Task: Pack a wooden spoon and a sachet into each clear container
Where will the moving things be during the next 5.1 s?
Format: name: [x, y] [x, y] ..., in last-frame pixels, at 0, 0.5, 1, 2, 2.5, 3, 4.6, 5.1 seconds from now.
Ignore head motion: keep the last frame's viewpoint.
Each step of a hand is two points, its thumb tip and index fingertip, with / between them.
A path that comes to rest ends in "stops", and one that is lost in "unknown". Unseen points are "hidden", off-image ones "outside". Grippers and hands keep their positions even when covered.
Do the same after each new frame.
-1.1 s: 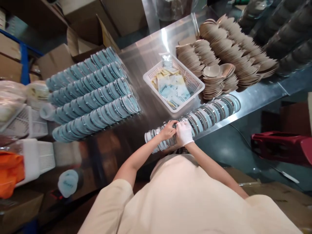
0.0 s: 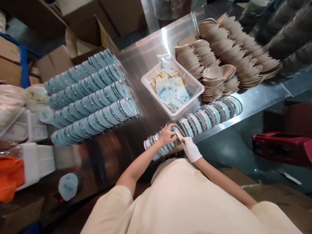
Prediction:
row of nested clear containers: [194, 125] [193, 126] [196, 125] [202, 123] [202, 123] [204, 119] [198, 124] [204, 119]
brown folded paper insert: hidden hidden hidden [213, 112] [213, 111] [193, 127] hidden hidden
small white sachet: hidden hidden hidden [176, 97] [205, 105] hidden hidden hidden
left hand: [175, 135]/[176, 137] [176, 134]/[175, 124] [185, 131]/[184, 123] [183, 93]/[181, 95] [200, 112]/[201, 106] [179, 133]/[177, 122] [174, 142]/[176, 130] [185, 97]/[181, 96]
right hand: [183, 141]/[181, 137] [188, 148]/[182, 144] [217, 110]/[214, 108] [223, 119]/[218, 120] [217, 115]/[216, 112] [194, 129]/[195, 117] [198, 116]/[197, 116] [218, 75]/[223, 79]

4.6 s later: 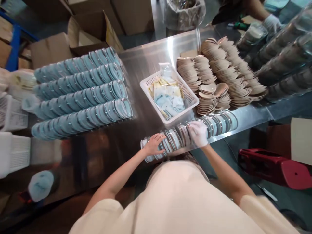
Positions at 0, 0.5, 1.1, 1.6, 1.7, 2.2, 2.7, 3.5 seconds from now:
row of nested clear containers: [188, 135] [194, 132] [194, 132] [194, 132] [194, 132] [194, 132] [190, 133] [191, 133]
brown folded paper insert: hidden [217, 90] [192, 133] [192, 135] [192, 135] [195, 149] [176, 158] hidden
small white sachet: hidden [175, 103] [172, 109] [185, 117] [187, 119] [187, 138] hidden hidden
left hand: [164, 150]/[167, 138] [180, 107]/[176, 105] [171, 108]/[170, 107] [180, 111]/[180, 113] [187, 118]/[187, 118] [184, 137]/[189, 134] [156, 153]/[158, 143] [159, 149]/[159, 137]
right hand: [190, 127]/[189, 127] [212, 91]/[217, 96] [197, 145]/[197, 145] [195, 148]/[195, 147] [195, 149]/[195, 148] [196, 145]/[198, 142] [177, 155]/[179, 147] [160, 147]/[160, 143]

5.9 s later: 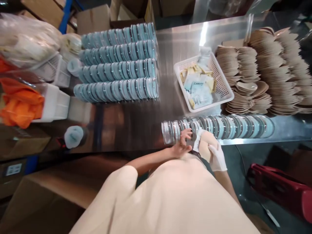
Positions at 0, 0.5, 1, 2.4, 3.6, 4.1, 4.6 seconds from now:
row of nested clear containers: [218, 128] [217, 129] [216, 128] [211, 136] [207, 134] [205, 134] [204, 135]
left hand: [192, 146]/[190, 136] [165, 137]/[170, 123] [165, 139]/[169, 122] [215, 138]/[215, 122] [235, 145]/[239, 126] [236, 144]/[236, 123] [236, 142]/[238, 124]
right hand: [207, 144]/[210, 138] [164, 130]/[164, 125] [168, 136]/[168, 130] [255, 145]/[248, 143] [244, 148]/[240, 149] [235, 146]/[235, 150] [256, 127]/[251, 132]

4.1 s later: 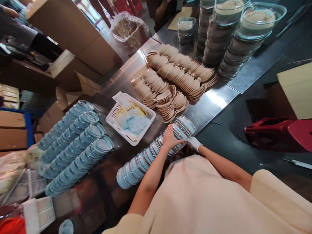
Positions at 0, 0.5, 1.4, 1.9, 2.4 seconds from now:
left hand: [183, 140]/[172, 124] [183, 138]/[174, 124] [183, 140]/[172, 124] [177, 148]/[168, 130] [176, 146]/[166, 131]
right hand: [186, 140]/[188, 144] [179, 121]/[181, 126] [182, 135]/[183, 139] [187, 138]/[187, 142] [179, 147]/[181, 150]

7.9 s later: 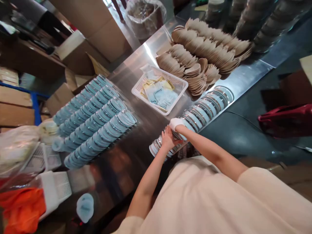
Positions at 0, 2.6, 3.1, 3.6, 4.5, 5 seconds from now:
left hand: [181, 140]/[170, 125] [166, 158]/[157, 139] [164, 161]/[155, 143] stops

